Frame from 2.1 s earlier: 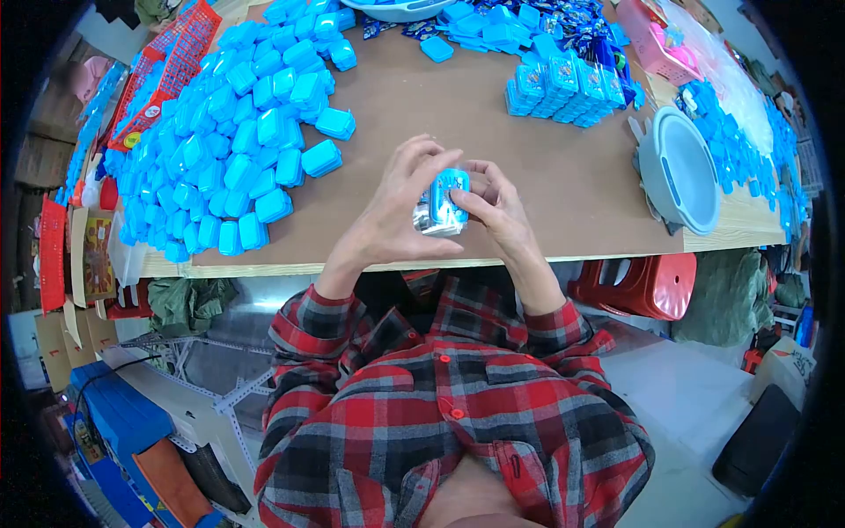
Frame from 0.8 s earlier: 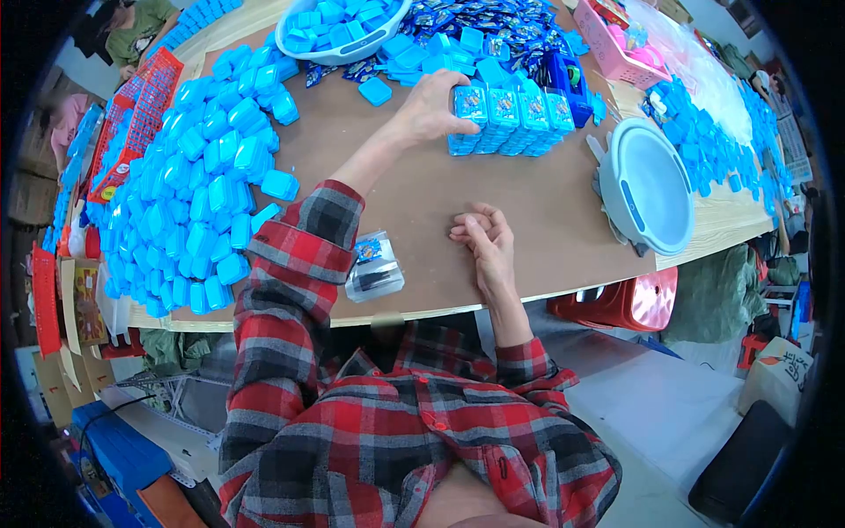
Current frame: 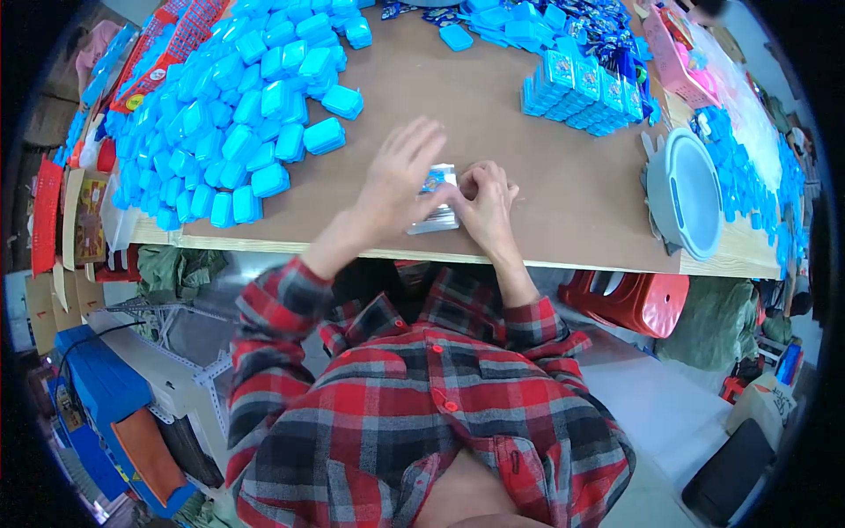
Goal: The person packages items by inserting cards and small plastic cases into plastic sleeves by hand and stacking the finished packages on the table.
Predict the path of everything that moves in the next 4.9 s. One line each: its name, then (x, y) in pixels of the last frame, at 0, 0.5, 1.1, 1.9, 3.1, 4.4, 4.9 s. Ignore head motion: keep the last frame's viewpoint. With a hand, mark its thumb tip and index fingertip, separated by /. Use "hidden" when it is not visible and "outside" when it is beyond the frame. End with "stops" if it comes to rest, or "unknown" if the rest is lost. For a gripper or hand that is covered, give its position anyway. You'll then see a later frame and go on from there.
small blue plastic case: (323, 136) (323, 136) (323, 136) (323, 136) (329, 134) (403, 193) (411, 203)
clear printed plastic sleeve: hidden (446, 182) (444, 187) (422, 180) (452, 176) (454, 184) (438, 197)
left hand: (448, 188)/(448, 137) (427, 248)/(427, 199) (421, 195)/(420, 196) (400, 192)/(395, 194) (320, 133)/(312, 125) (394, 203)/(398, 167) (406, 222)/(409, 174)
right hand: (460, 186)/(465, 187) (464, 184)/(466, 188) (467, 184)/(464, 189) (458, 194)/(454, 192) (466, 199)/(459, 187) (470, 192)/(460, 194) (461, 207)/(456, 196)

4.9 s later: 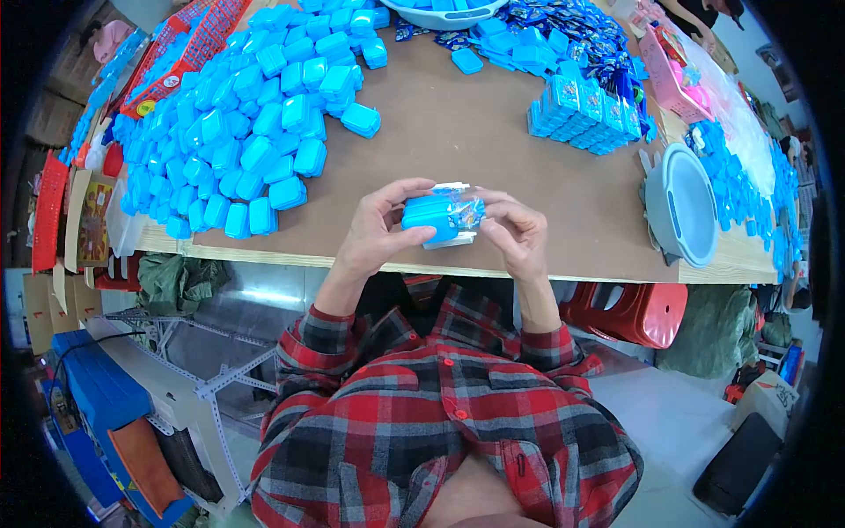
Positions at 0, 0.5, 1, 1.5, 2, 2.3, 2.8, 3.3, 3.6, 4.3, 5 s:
small blue plastic case: (430, 218) (458, 200) (463, 220) (461, 224) (465, 223) (464, 221) (469, 217) (513, 153) (517, 115) stops
clear printed plastic sleeve: (459, 211) (475, 187) (467, 213) (463, 222) (465, 222) (465, 220) (470, 217) (514, 153) (518, 114) stops
left hand: (430, 235)/(433, 190) (456, 232)/(441, 181) (453, 251)/(460, 159) (452, 256)/(471, 172) (460, 255)/(463, 171) (461, 256)/(461, 172) (469, 253)/(487, 189) (508, 176)/(515, 137) (515, 133)/(514, 102) (468, 183)/(467, 153) (445, 252)/(448, 212)
right hand: (481, 221)/(477, 210) (465, 205)/(487, 162) (464, 228)/(463, 188) (462, 235)/(457, 197) (474, 218)/(468, 190) (474, 220)/(468, 193) (477, 217)/(482, 185) (524, 184)/(529, 163) (543, 190)/(544, 178) (473, 203)/(479, 205) (487, 199)/(487, 202)

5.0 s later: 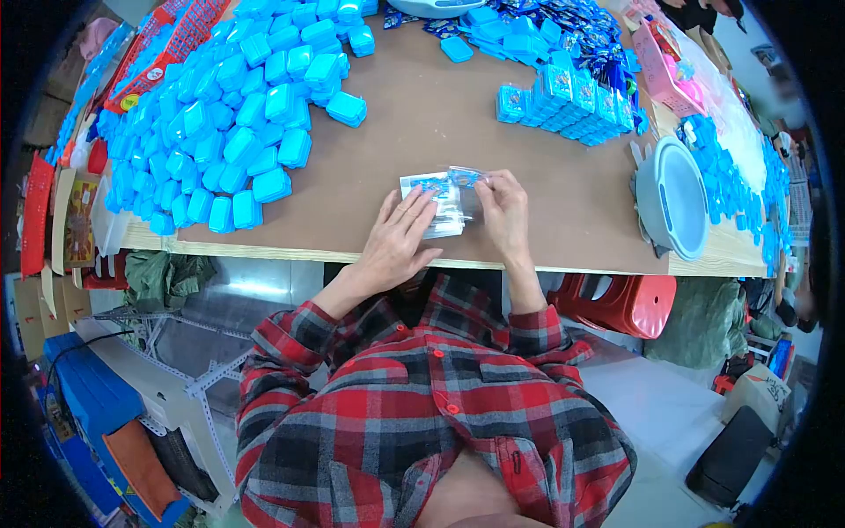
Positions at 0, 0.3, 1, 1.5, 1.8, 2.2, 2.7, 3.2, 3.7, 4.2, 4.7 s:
small blue plastic case: (346, 108) (346, 108) (346, 108) (361, 111) (405, 161) (415, 185) (422, 195) (441, 192) (458, 194) (447, 215) (446, 214)
clear printed plastic sleeve: (466, 178) (457, 189) (463, 183) (475, 171) (477, 168) (472, 181) (454, 195) (469, 181) (462, 189) (449, 213) (447, 214)
left hand: (434, 244)/(436, 203) (433, 201)/(432, 188) (413, 165)/(410, 160) (362, 112)/(338, 103) (401, 163)/(402, 135) (411, 187)/(406, 166) (426, 206)/(418, 176) (446, 218)/(435, 174) (448, 227)/(432, 157) (444, 243)/(459, 161) (445, 246)/(448, 162)
right hand: (477, 190)/(476, 193) (477, 194)/(475, 197) (476, 203)/(476, 199) (497, 187)/(496, 183) (497, 184)/(494, 184) (488, 193)/(483, 189) (476, 208)/(475, 204) (472, 195)/(488, 159) (455, 211)/(464, 168) (452, 219)/(451, 185) (456, 219)/(446, 192)

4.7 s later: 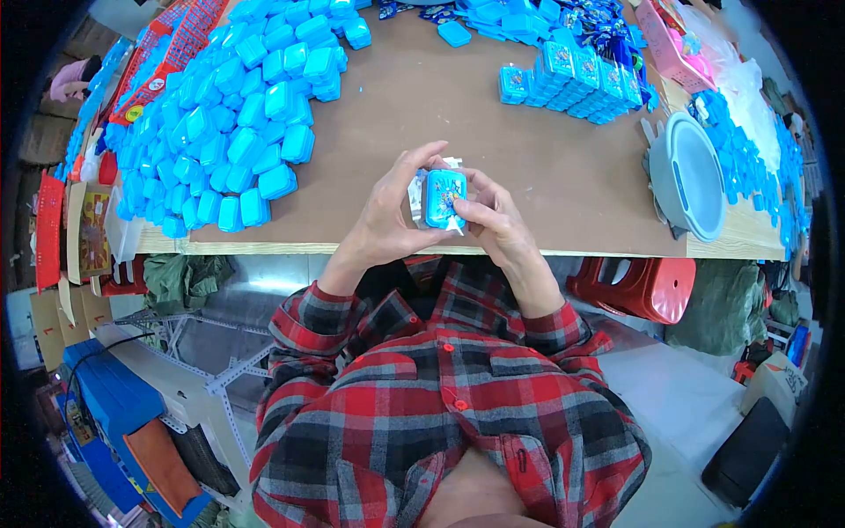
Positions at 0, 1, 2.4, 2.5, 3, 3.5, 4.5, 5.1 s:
small blue plastic case: (446, 199) (501, 105) (520, 70) stops
clear printed plastic sleeve: (446, 199) (500, 105) (520, 69) stops
clear printed plastic sleeve: hidden hidden (434, 173) (436, 173) (455, 165) (462, 155) (445, 183) (454, 160)
left hand: (448, 232)/(444, 146) (500, 132)/(502, 89) (439, 242)/(439, 194) (437, 242)/(437, 194) (429, 199)/(419, 173) (419, 171)/(417, 175) (400, 168)/(399, 170) (257, 163)/(238, 154)
right hand: (457, 204)/(448, 177) (522, 158)/(519, 138) (459, 183)/(464, 189) (461, 182)/(465, 187) (475, 175)/(473, 177) (478, 176)/(477, 180) (471, 189)/(467, 183) (475, 170)/(463, 163)

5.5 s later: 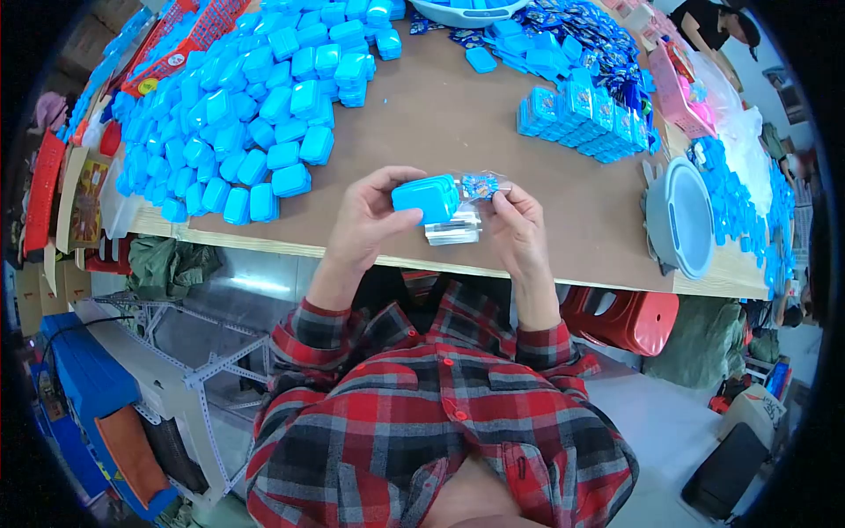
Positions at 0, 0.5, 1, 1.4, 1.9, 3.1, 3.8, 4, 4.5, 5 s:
small blue plastic case: (425, 199) (436, 201) (439, 208) (445, 204) (453, 204) (468, 218) (472, 217) (471, 212) (479, 208) (553, 92)
clear printed plastic sleeve: (479, 186) (487, 198) (477, 208) (485, 198) (488, 202) (470, 219) (473, 217) (471, 212) (479, 208) (553, 90)
left hand: (411, 213)/(412, 171) (434, 223)/(433, 183) (442, 237)/(451, 183) (448, 231)/(451, 176) (452, 229)/(456, 182) (459, 247)/(484, 164) (466, 248)/(475, 167) (476, 252)/(486, 171) (475, 229)/(495, 176) (552, 115)/(554, 76)
right hand: (497, 196)/(485, 187) (499, 211)/(491, 201) (493, 221)/(485, 218) (496, 219)/(492, 214) (493, 218)/(495, 221) (478, 217)/(475, 185) (484, 210)/(476, 188) (483, 210)/(480, 187) (500, 198)/(500, 178) (555, 196)/(547, 185)

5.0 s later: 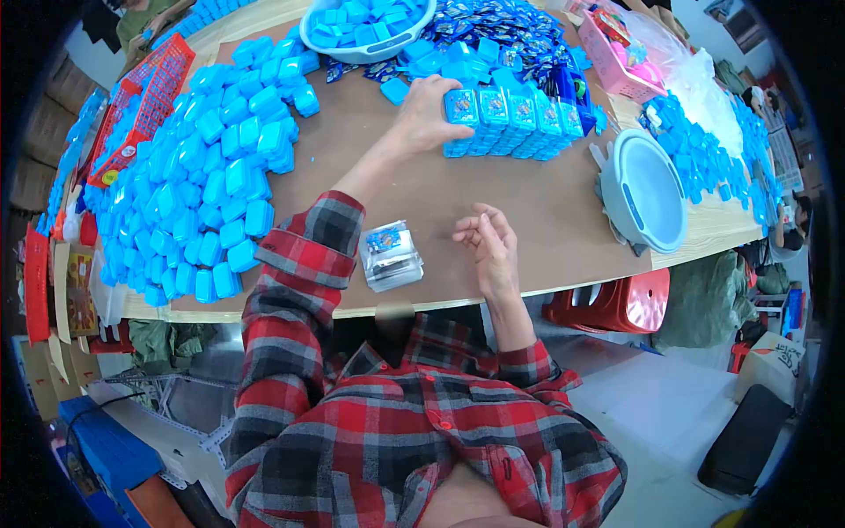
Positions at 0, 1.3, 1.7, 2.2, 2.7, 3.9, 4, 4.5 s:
clear printed plastic sleeve: hidden (392, 235) (397, 236) (414, 225) (389, 240) (406, 241) (397, 239) (380, 233)
left hand: (465, 133)/(459, 91) (344, 343)/(337, 288) (396, 302)/(386, 252) (389, 264)/(381, 237) (376, 260)/(373, 264) (187, 287)/(183, 293) (197, 293)/(191, 300) (200, 297)/(185, 284)
right hand: (481, 218)/(475, 207) (405, 243)/(416, 247) (412, 240)/(414, 244) (427, 235)/(422, 233) (409, 238)/(408, 239) (428, 245)/(421, 244) (416, 243)/(409, 242) (404, 234)/(395, 239)

